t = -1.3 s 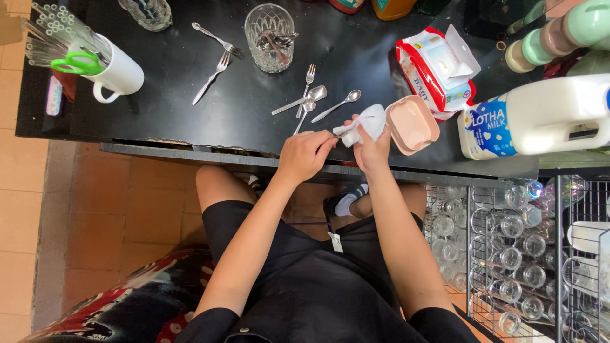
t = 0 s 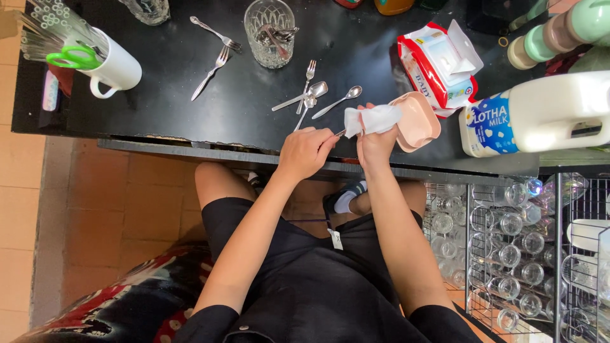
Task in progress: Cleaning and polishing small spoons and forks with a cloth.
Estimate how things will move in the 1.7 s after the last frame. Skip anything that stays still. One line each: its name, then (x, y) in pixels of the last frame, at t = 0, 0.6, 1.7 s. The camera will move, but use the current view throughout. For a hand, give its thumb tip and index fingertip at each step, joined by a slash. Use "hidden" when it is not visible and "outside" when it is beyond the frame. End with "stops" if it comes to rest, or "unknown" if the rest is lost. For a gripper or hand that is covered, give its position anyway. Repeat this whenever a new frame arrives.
small metal fork: (344, 131) (348, 124) (324, 115)
left hand: (336, 137)/(328, 145) (334, 136)/(328, 144) (325, 128)/(315, 145)
right hand: (363, 115)/(376, 105) (355, 118)/(359, 106) (370, 114)/(372, 100)

